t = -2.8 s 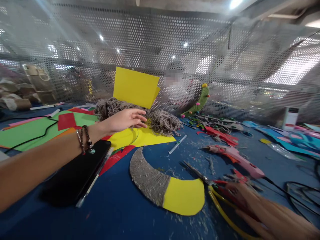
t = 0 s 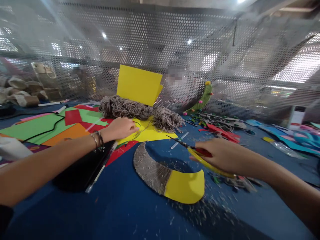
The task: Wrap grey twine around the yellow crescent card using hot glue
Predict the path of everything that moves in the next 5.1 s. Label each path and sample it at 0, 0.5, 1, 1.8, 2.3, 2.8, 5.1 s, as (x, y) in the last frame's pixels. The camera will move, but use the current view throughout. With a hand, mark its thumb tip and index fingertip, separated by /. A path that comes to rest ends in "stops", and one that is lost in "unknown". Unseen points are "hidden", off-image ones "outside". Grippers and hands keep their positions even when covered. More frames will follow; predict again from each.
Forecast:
scissors with red and yellow handles: hidden hidden (210, 171) (217, 180) stops
pink hot glue gun: (234, 151) (234, 151) (234, 151) (234, 151) (234, 151) hidden (199, 144)
small bundle of grey twine: (167, 119) (167, 119) (167, 119) (167, 119) (167, 119) (164, 120) (171, 114)
strand of grey twine: (142, 128) (144, 128) (145, 128) (150, 129) (155, 132) (150, 121) (150, 135)
left hand: (134, 131)/(134, 126) (137, 139)/(137, 135) (138, 139)/(138, 134) (144, 134)/(142, 130) (156, 140)/(156, 135) (159, 113)/(156, 114) (157, 165)/(158, 164)

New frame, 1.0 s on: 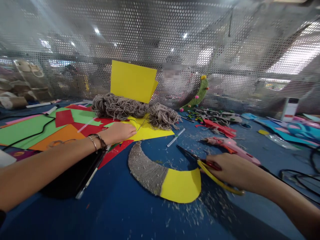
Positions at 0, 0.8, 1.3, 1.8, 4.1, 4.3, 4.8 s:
scissors with red and yellow handles: (207, 167) (214, 177) stops
pink hot glue gun: (229, 147) (229, 147) (229, 147) hidden (195, 140) (185, 153) (181, 159)
small bundle of grey twine: (163, 116) (163, 116) (163, 116) (160, 116) (168, 109) stops
strand of grey twine: (141, 125) (146, 127) (151, 129) (144, 118) (145, 132) stops
left hand: (134, 137)/(134, 132) (139, 132)/(138, 128) (152, 137)/(153, 132) (153, 110)/(150, 111) (153, 164)/(154, 162) (154, 160)/(154, 163) (155, 165)/(154, 166)
right hand: (205, 164)/(211, 171) (164, 147)/(158, 142) (164, 132)/(162, 124) (159, 118)/(161, 114) (201, 154)/(211, 148) (191, 169)/(202, 163) (190, 171)/(199, 168)

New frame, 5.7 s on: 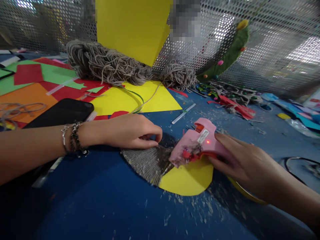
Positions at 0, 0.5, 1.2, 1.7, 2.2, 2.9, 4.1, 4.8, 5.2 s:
pink hot glue gun: (198, 143) (199, 140) (203, 137) (210, 132) (219, 121) (239, 117) (252, 123) stops
strand of grey twine: (146, 103) (146, 103) (146, 103) (146, 103) (147, 101) (153, 95) (165, 89) (172, 109) (175, 112)
left hand: (156, 143)/(154, 145) (155, 144)/(154, 144) (155, 143)/(155, 145) (155, 143)/(154, 145) (156, 143)/(153, 145) (169, 120)/(170, 123) (167, 104)/(169, 94) (173, 149)/(157, 145) (164, 168)/(140, 162)
right hand: (205, 152)/(214, 154) (206, 149)/(212, 150) (210, 147)/(212, 143) (217, 144)/(218, 141) (220, 134)/(236, 138) (246, 116)/(257, 127) (197, 75)/(181, 93) (204, 78)/(198, 78) (197, 120)/(187, 129)

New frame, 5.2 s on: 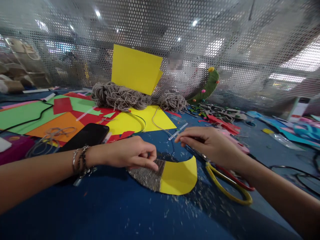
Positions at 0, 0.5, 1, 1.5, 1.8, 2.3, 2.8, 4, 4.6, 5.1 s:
strand of grey twine: (166, 132) (167, 132) (167, 133) (167, 132) (167, 132) (169, 135) (173, 145) stops
left hand: (160, 170)/(145, 166) (151, 163)/(148, 165) (155, 162)/(147, 161) (152, 166)/(138, 163) (149, 160)/(134, 168) (146, 190)/(148, 184) (149, 191)/(147, 190) (148, 229)/(150, 194) (149, 230)/(151, 196) (151, 230)/(151, 194)
right hand: (180, 137)/(176, 144) (185, 145)/(184, 152) (182, 147)/(181, 147) (183, 149)/(179, 150) (181, 152)/(178, 155) (181, 150)/(178, 151) (173, 174)/(170, 178) (167, 177)/(165, 181) stops

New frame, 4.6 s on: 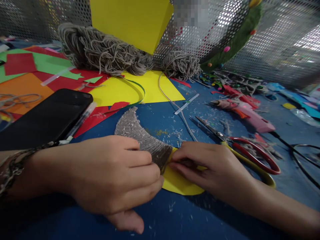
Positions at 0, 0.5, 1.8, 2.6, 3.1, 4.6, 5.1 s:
left hand: (150, 234)/(152, 184) (153, 235)/(153, 182) (157, 228)/(142, 188) (162, 176)/(133, 178) (160, 198)/(155, 180) (148, 214)/(144, 188) (147, 217)/(153, 179)
right hand: (173, 162)/(173, 167) (173, 161)/(173, 168) (175, 154)/(175, 159) (177, 156)/(178, 162) (176, 156)/(177, 162) (176, 153)/(176, 157) (176, 152)/(176, 157)

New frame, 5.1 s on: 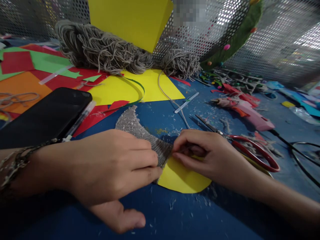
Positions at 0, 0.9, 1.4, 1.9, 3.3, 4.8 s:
left hand: (147, 215)/(153, 178) (149, 215)/(148, 185) (147, 216)/(144, 189) (148, 214)/(143, 189) (152, 219)/(155, 177) (140, 208)/(153, 183)
right hand: (176, 150)/(176, 156) (175, 149)/(178, 154) (173, 147)/(177, 149) (174, 144)/(175, 146) stops

